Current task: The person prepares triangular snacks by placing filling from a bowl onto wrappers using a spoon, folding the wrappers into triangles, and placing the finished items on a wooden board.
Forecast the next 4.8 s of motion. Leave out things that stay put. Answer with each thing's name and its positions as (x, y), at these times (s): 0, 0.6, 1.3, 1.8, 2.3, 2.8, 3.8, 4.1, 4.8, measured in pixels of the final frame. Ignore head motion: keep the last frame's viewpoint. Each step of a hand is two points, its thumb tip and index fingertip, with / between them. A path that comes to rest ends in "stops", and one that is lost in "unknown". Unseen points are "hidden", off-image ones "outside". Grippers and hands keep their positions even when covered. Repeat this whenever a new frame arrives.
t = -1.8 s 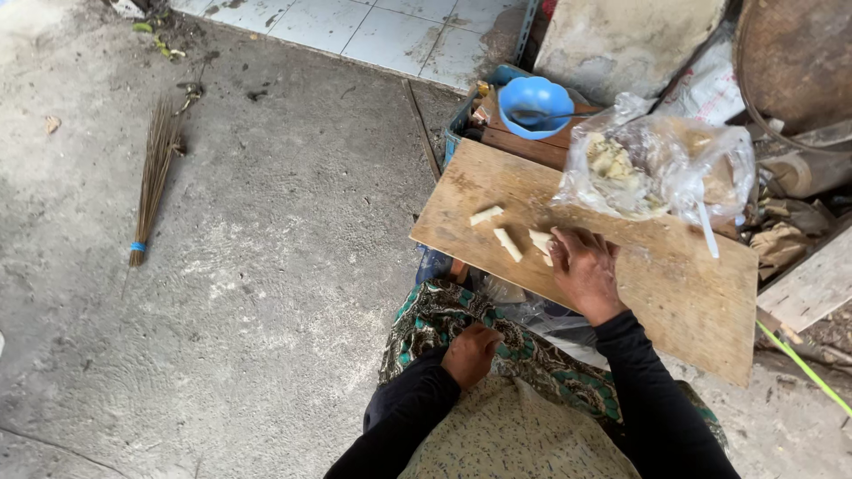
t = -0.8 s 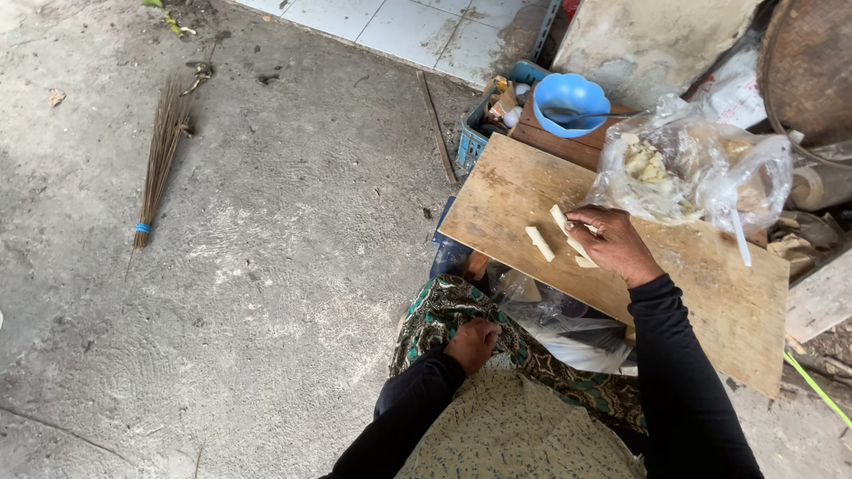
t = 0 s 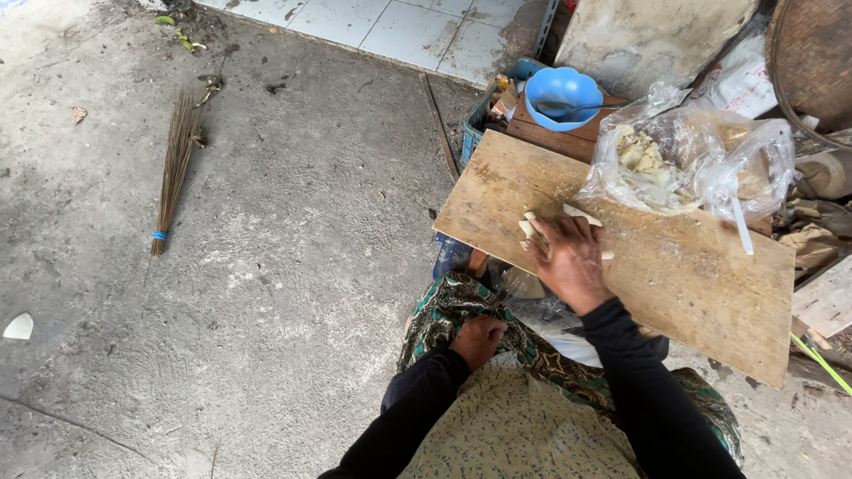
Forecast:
small rolled snack: (534, 220) (545, 211) (545, 211) (545, 211) (545, 211) (541, 208) (563, 237) (559, 219) (559, 219)
small rolled snack: (528, 230) (528, 230) (529, 229) (508, 306) (508, 310) (491, 322) (509, 317) (500, 322) (494, 332)
left hand: (499, 329)/(503, 328) (499, 330)/(502, 328) (500, 329)/(502, 325) (504, 306)/(507, 296) (494, 307)/(499, 298) (484, 310)/(488, 302) (499, 303)/(502, 286) (488, 311)/(492, 296) (481, 321)/(485, 309)
right hand: (540, 241)/(540, 220) (567, 224)/(563, 211) (536, 236)/(535, 225) (527, 313)/(519, 296) (583, 268)/(573, 266) (554, 218)/(556, 206) (571, 244)/(571, 237) (627, 198)/(619, 181) (681, 215)/(664, 200)

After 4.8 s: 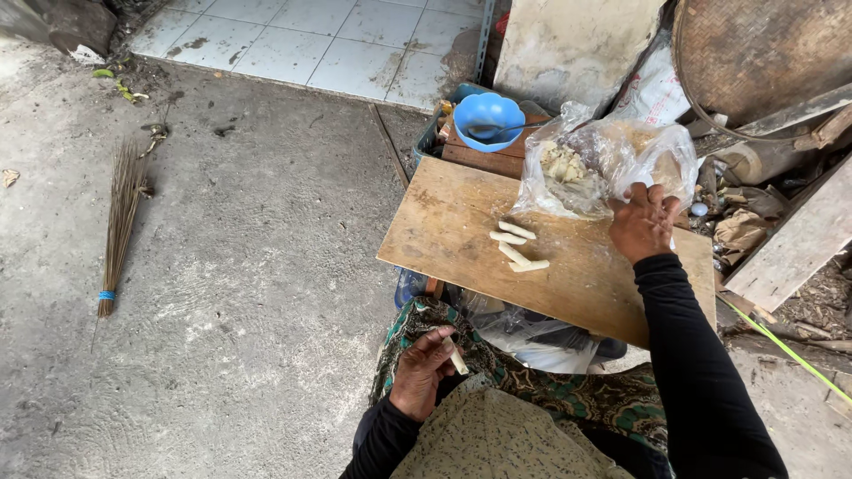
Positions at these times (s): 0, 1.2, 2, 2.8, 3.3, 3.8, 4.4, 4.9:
small rolled snack: (507, 238) (507, 238) (507, 238) (480, 301) (480, 317) (477, 325) (472, 338) (462, 354)
small rolled snack: (455, 357) (494, 363) (470, 358) (469, 344) (467, 355) (463, 360) (459, 366) (463, 368)
small rolled snack: (514, 253) (514, 253) (514, 253) (514, 253) (514, 253) (514, 253) (514, 253) (496, 272)
left hand: (448, 345)/(452, 332) (483, 359)/(485, 331) (467, 350)/(470, 332) (473, 317)/(479, 307) (479, 328)/(484, 313) (479, 336)/(483, 320) (472, 335)/(473, 330) (465, 323)/(470, 320)
right hand: (626, 219)/(609, 206) (536, 382)/(504, 361) (547, 248)/(536, 231) (506, 297)/(502, 283) (509, 326)/(492, 307) (520, 334)/(494, 321) (548, 268)/(545, 253) (521, 271)/(519, 255)

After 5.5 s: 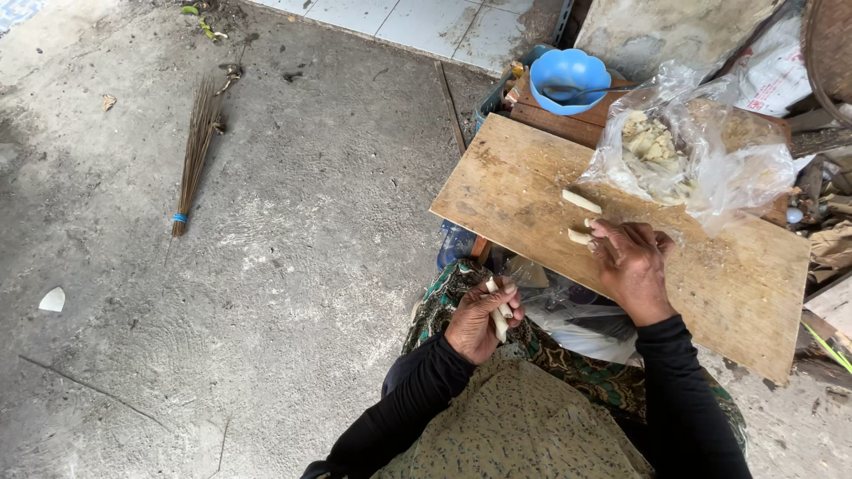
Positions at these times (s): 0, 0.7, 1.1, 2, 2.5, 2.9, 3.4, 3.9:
small rolled snack: (582, 238) (519, 296) (508, 305) hidden hidden hidden hidden hidden
small rolled snack: (582, 201) (582, 201) (576, 211) (541, 294) (525, 275) hidden hidden hidden
clear plastic wrapper bag: (559, 301) (559, 301) (559, 301) (559, 301) (559, 301) (560, 315) (561, 328) (561, 338)
left hand: (510, 287)/(510, 291) (514, 292)/(515, 290) (506, 291)/(511, 288) (525, 294)/(531, 287) (503, 271)/(511, 273) (577, 297)/(572, 306) (560, 305)/(553, 313) (548, 346)/(538, 354)
right hand: (593, 249)/(596, 227) (582, 253)/(581, 232) (590, 222)/(590, 199) (574, 310)/(559, 298) (585, 320)/(577, 312) (563, 362)/(567, 363) (579, 352)/(590, 348) (628, 305)/(633, 283)

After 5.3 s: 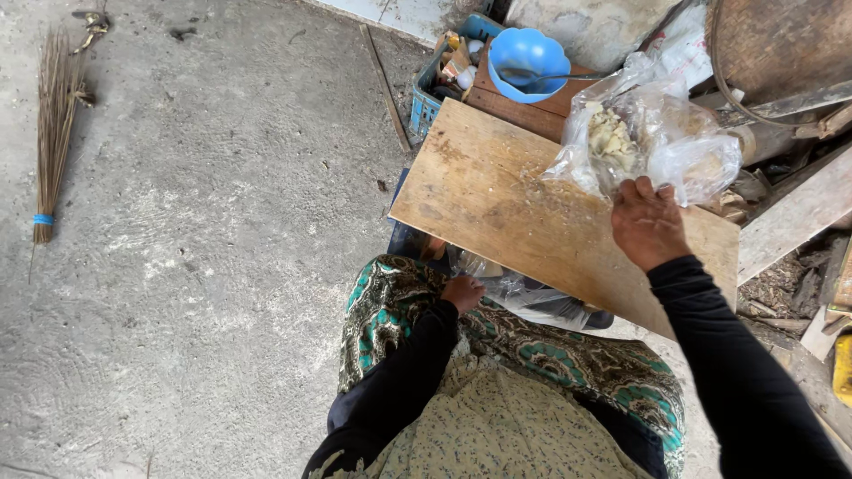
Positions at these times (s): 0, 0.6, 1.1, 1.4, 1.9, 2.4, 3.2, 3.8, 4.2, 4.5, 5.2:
clear plastic bag of filling: (643, 140) (611, 171) stops
clear plastic wrapper bag: (519, 293) (497, 288) (496, 286) (497, 290) (481, 281) (465, 271) (464, 263) (462, 253) (477, 262) (481, 272) (481, 273)
left hand: (486, 285)/(478, 284) (470, 297)/(460, 307) (478, 297)/(466, 287) (481, 291)/(474, 286) (503, 301)/(499, 295) (519, 312)/(511, 316) (523, 320)/(518, 316) (516, 311)/(504, 314) (484, 266)/(471, 286) (479, 263)/(475, 274) (462, 254)/(470, 250)
right hand: (627, 213)/(627, 204) (512, 299)/(505, 295) (501, 310)/(497, 307) (501, 294)/(504, 292) (484, 289)/(493, 269) (489, 290)/(499, 272) (486, 263)/(497, 247) (481, 260)/(492, 245) (492, 267)/(503, 254) (494, 274)/(505, 262) (508, 273)/(519, 265)

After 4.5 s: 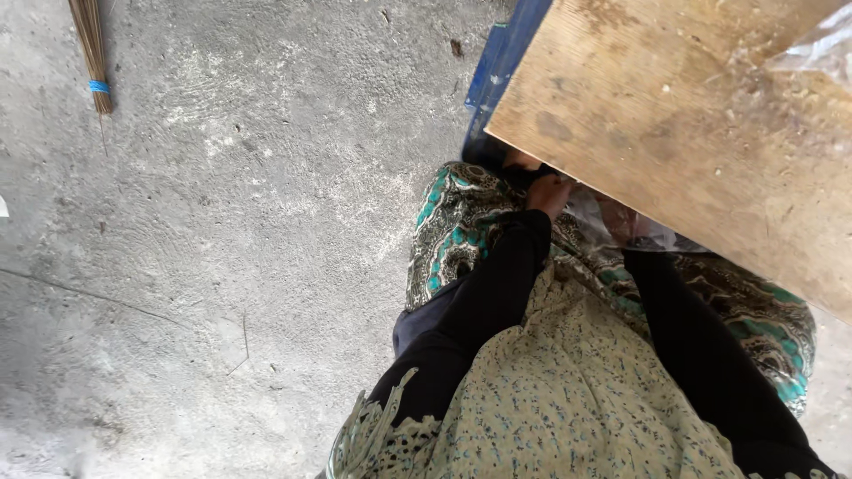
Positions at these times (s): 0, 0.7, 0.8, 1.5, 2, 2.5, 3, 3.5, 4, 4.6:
clear plastic bag of filling: (819, 47) (819, 47) (819, 47) (819, 47) (819, 47) (819, 47) (819, 47) (819, 47) (819, 47) outside
stack of triangular wrappers: hidden hidden hidden (595, 229) (759, 262) (658, 127) (670, 152) stops
wooden board: (699, 120) (699, 120) (699, 120) (699, 120) (699, 120) (699, 120) (699, 120) (699, 120) (689, 151) (715, 120)
clear plastic wrapper bag: (612, 224) (631, 241) (630, 242) (665, 236) (685, 274) outside stops
left hand: (576, 173)/(567, 185) (557, 164)/(567, 157) (553, 164)/(564, 160) (536, 164)/(543, 159) (544, 190)/(534, 185) (557, 233)/(551, 221) (627, 249)/(637, 238) (773, 267)/(780, 236) (765, 316)/(764, 249) (801, 270)/(773, 204)
right hand: (599, 191)/(615, 176) (617, 190)/(634, 178) (617, 190)/(633, 179) (598, 247)/(611, 235) (801, 263)/(821, 221) (608, 153)/(643, 101) (831, 121)/(816, 101) (814, 233)/(821, 203) outside outside

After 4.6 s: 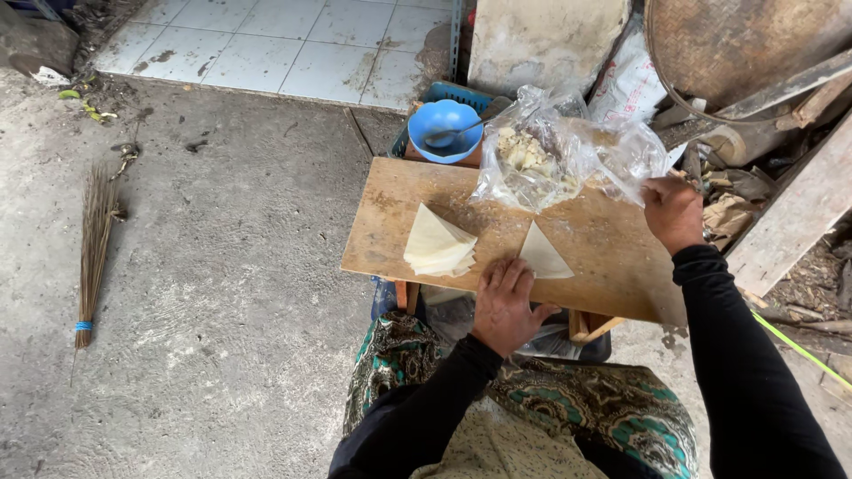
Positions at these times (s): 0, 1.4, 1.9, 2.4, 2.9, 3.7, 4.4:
wooden board: (519, 239) (530, 233) (536, 238) (536, 237) (526, 239) stops
left hand: (560, 307)/(529, 271) (538, 289)/(539, 281) (418, 300)/(402, 306) (434, 279)/(413, 270) (410, 299)/(405, 295) (534, 281)/(526, 267) (534, 284)/(530, 267)
right hand: (649, 188)/(649, 188) (604, 322)/(610, 323) (602, 314)/(609, 317) (600, 316)/(610, 324) (671, 312)/(678, 304) (550, 179)/(537, 170) (558, 254)/(540, 234)

